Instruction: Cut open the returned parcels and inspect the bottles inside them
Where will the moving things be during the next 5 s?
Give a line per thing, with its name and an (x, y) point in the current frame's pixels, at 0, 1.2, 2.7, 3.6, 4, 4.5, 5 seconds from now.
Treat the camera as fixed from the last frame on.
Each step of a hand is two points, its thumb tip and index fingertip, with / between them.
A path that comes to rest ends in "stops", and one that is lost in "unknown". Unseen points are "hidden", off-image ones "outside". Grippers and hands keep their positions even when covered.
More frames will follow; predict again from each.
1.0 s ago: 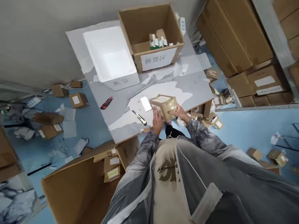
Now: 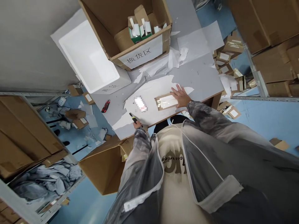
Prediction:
small taped cardboard parcel: (167, 101) (166, 100) (168, 103) (168, 95) (167, 91) (168, 90) (166, 86)
yellow and black utility knife: hidden (149, 109) (159, 110) (159, 103) (158, 102) (163, 105) (134, 114)
right hand: (170, 108)/(170, 92) (176, 97)/(176, 96) (167, 101)/(163, 93) unknown

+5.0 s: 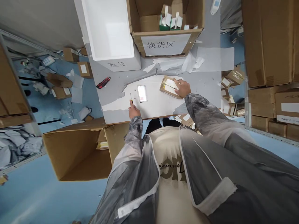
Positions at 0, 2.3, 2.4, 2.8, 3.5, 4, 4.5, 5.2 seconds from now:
small taped cardboard parcel: (171, 87) (159, 96) (158, 96) (168, 101) hidden hidden hidden (162, 75)
green and white product box: hidden (162, 94) (161, 93) (164, 90) (147, 71) (127, 72) (137, 60) (160, 105)
left hand: (136, 106)/(130, 101) (165, 105)/(169, 106) (163, 105)/(168, 106) (166, 97)/(161, 87) (146, 73)/(128, 51) (126, 73)/(85, 40) (152, 85)/outside (163, 113)/(158, 104)
right hand: (175, 89)/(175, 79) (168, 102)/(168, 100) (169, 102)/(169, 99) (175, 97)/(174, 93) (176, 72)/(158, 70) (167, 74)/(149, 73) (166, 74)/(156, 73) (175, 87)/(184, 73)

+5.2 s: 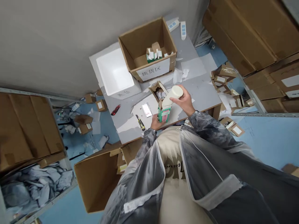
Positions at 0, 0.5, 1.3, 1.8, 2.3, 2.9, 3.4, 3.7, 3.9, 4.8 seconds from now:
green and white product box: (164, 114) (163, 112) (160, 108) (160, 108) (160, 108) (160, 108) (160, 108) (160, 108) (160, 108) (164, 107)
cream bottle with silver cap: (171, 97) (176, 103) (175, 105) (168, 98) (163, 98) (158, 98) (151, 104) (152, 108) (143, 106) (158, 114)
right hand: (169, 95)/(174, 83) (176, 107)/(180, 93) (173, 110)/(176, 96) (185, 89)/(167, 88) (174, 105)/(170, 95) (162, 111)/(168, 95) (164, 114)/(163, 109) (173, 90)/(170, 94) (165, 101)/(167, 103) (165, 112)/(164, 106)

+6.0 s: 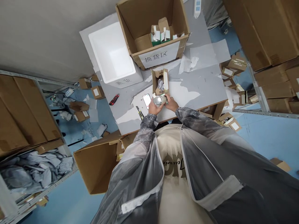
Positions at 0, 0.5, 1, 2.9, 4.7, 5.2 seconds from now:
green and white product box: (164, 100) (164, 100) (164, 100) (150, 49) hidden hidden
right hand: (164, 104)/(164, 95) (165, 106)/(166, 94) (166, 106)/(166, 96) (168, 83)/(164, 88) (276, 131)/(270, 119) (194, 116)/(190, 115)

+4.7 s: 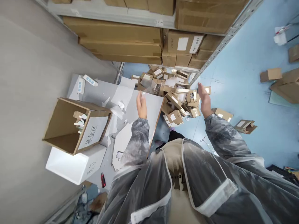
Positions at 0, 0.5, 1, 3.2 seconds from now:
left hand: (143, 95)/(142, 91) (141, 156)/(144, 155) (136, 205)/(140, 199) outside
right hand: (204, 92)/(197, 84) (158, 134)/(158, 133) (118, 206)/(118, 201) unknown

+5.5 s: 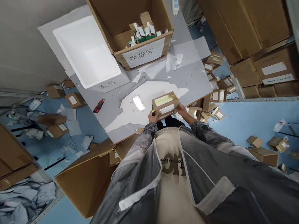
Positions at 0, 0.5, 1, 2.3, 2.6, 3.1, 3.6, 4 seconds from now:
small taped cardboard parcel: (165, 105) (162, 96) (162, 92) (163, 92) (161, 93) stops
yellow and black utility knife: (153, 111) hidden hidden (141, 105) (151, 101) (153, 100) (151, 99) (151, 102)
right hand: (173, 109)/(173, 103) (169, 97)/(169, 94) (165, 93)/(165, 91) (171, 87)/(175, 87) (158, 93)/(158, 87) (156, 96)/(157, 87) (155, 95)/(155, 87) (154, 95)/(154, 88)

